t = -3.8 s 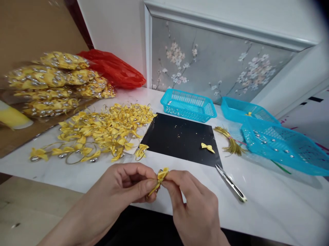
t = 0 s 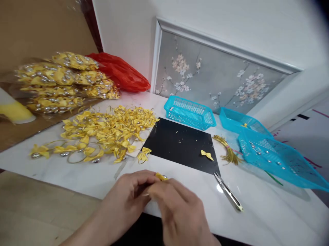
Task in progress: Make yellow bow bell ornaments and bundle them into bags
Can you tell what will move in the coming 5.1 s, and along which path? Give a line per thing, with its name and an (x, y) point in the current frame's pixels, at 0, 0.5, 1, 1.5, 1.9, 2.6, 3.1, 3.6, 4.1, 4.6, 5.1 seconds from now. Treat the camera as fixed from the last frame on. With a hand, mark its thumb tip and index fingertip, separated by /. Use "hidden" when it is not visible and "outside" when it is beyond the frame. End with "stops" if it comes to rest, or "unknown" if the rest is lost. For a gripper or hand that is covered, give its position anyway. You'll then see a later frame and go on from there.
yellow bow bell ornament: (160, 178) (162, 183) (161, 186) (161, 186) (162, 186) (158, 183) (160, 183) (165, 181) (163, 183) (167, 193) (176, 189)
metal thread snips: (229, 192) (229, 192) (229, 192) (229, 192) (229, 192) (229, 192) (229, 192) (229, 192) (229, 192) (229, 192) (223, 186)
needle with yellow thread: (148, 195) hidden hidden hidden hidden (179, 181) (188, 172) (190, 173) (227, 161) (208, 163) hidden
left hand: (160, 188)/(166, 194) (161, 183)/(162, 190) (162, 182)/(163, 193) (162, 181)/(159, 194) (162, 180)/(163, 192) (159, 180)/(153, 194) (157, 178)/(148, 192) (168, 176)/(152, 186) (165, 180)/(163, 185) (170, 188)/(170, 193) (178, 193)/(176, 189)
right hand: (162, 193)/(148, 197) (176, 187)/(164, 188) (179, 190)/(166, 195) (175, 188)/(162, 191) (172, 187)/(160, 189) (193, 164)/(193, 177) (212, 158)/(214, 152) (214, 159)/(212, 153) (243, 157)/(245, 144) (224, 159)/(224, 151) (223, 191)/(217, 192)

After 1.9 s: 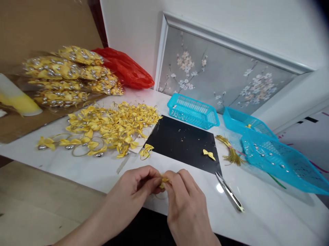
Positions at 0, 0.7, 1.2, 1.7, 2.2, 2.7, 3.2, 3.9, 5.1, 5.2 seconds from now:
yellow bow bell ornament: (163, 182) (160, 178) (162, 179) (167, 177) (165, 179) (168, 189) (177, 186) (176, 191) (177, 183) (179, 182)
metal thread snips: (230, 192) (230, 192) (230, 192) (230, 192) (230, 192) (230, 192) (226, 185) (191, 195) (218, 177) (229, 183)
needle with yellow thread: hidden (181, 177) (189, 169) (192, 171) (230, 160) (210, 162) hidden hidden (183, 211) (183, 211)
left hand: (164, 176)/(164, 188) (161, 175)/(154, 189) (159, 174)/(150, 187) (170, 173)/(154, 181) (167, 176)/(164, 181) (171, 184)/(171, 189) (180, 189)/(178, 186) (176, 193)/(176, 192) (173, 181)/(176, 177) (175, 182)/(179, 178)
right hand: (173, 183)/(161, 184) (196, 162)/(195, 175) (214, 156)/(217, 151) (216, 158)/(215, 152) (248, 157)/(250, 144) (227, 159)/(227, 151) (225, 190)/(218, 190) (194, 198)/(187, 207) (215, 180)/(210, 169) (203, 187)/(197, 172)

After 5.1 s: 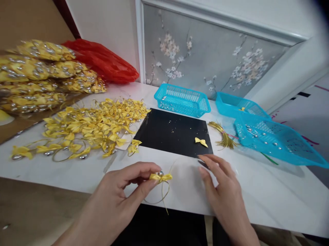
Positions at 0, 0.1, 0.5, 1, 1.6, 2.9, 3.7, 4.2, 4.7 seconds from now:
yellow bow bell ornament: (161, 178) (163, 176) (166, 178) (160, 178) (158, 188) (158, 184) (154, 182) (146, 174) (145, 169)
metal thread snips: (206, 165) (215, 171) stops
left hand: (156, 176)/(160, 171) (159, 177)/(163, 172) (150, 170)/(158, 165) (163, 178)/(165, 177) (161, 182)/(166, 189) (158, 187)/(162, 184) (150, 182)/(157, 178) (143, 177)/(146, 171) (140, 169)/(143, 160)
right hand: (204, 169)/(199, 158) (188, 177)/(183, 164) (172, 169)/(173, 186) (176, 182)/(171, 176) (176, 182)/(163, 185) (168, 182)/(161, 186) (167, 190)/(156, 182) (179, 193)/(164, 203) (178, 179)/(170, 167)

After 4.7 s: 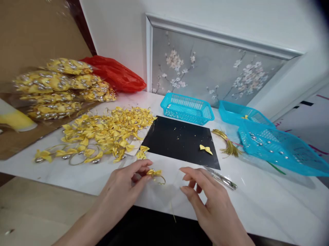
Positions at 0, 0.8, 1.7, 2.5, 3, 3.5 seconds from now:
yellow bow bell ornament: (155, 174) (152, 171) (150, 183) (150, 194) (148, 202) (116, 215)
left hand: (150, 173)/(153, 165) (148, 169)/(156, 168) (144, 185)/(153, 182) unknown
right hand: (187, 184)/(179, 172) (163, 183)/(153, 181) (163, 189)/(154, 193) (175, 187)/(164, 197) (167, 195)/(162, 209) unknown

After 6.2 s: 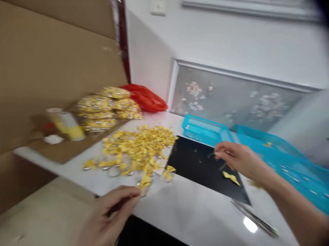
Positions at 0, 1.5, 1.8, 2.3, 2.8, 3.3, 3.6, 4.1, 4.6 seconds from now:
yellow bow bell ornament: (144, 183) (144, 183) (144, 183) (144, 183) (144, 183) (141, 190) (144, 176) (136, 183) (138, 189)
yellow bow bell ornament: (169, 173) (169, 173) (169, 173) (169, 173) (169, 173) (169, 173) (168, 173) (167, 189) hidden
needle with yellow thread: (212, 155) (36, 165) (43, 162) (39, 163) (33, 164) stops
left hand: (136, 200)/(139, 200) outside outside (10, 224)/(22, 211) unknown
right hand: (216, 152)/(215, 154) (63, 148)/(69, 149) (61, 153)/(64, 153) (67, 153)/(64, 149) (144, 184)/(141, 185) (166, 188)/(157, 175) (179, 173)/(174, 166) (166, 179)/(164, 187) (140, 204)/(130, 210)

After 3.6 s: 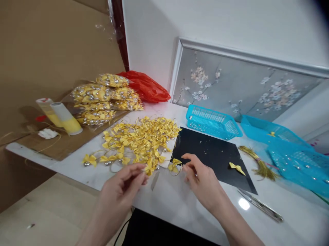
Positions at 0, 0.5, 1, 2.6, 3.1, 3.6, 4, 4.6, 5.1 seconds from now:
yellow bow bell ornament: (149, 169) (141, 177) (144, 183) hidden (132, 198) (131, 199) (131, 200) (132, 203) (139, 204)
yellow bow bell ornament: (175, 166) (175, 182) hidden hidden hidden hidden (137, 190) (137, 193) (142, 198)
yellow bow bell ornament: hidden hidden hidden (156, 170) (144, 188) (140, 186) (138, 185) (141, 192) (143, 198)
yellow bow bell ornament: hidden hidden hidden hidden hidden (146, 164) (157, 160) (155, 164) (155, 202)
left hand: (146, 174)/(147, 168) (135, 174)/(135, 166) (140, 189)/(142, 176) unknown
right hand: (187, 166)/(181, 159) (175, 173)/(173, 181) (149, 201)/(139, 207) (161, 159)/(153, 165) (146, 183)/(135, 195) (150, 155)/(151, 162) (161, 155)/(164, 160) (173, 166)/(160, 173) (150, 189)/(149, 194)

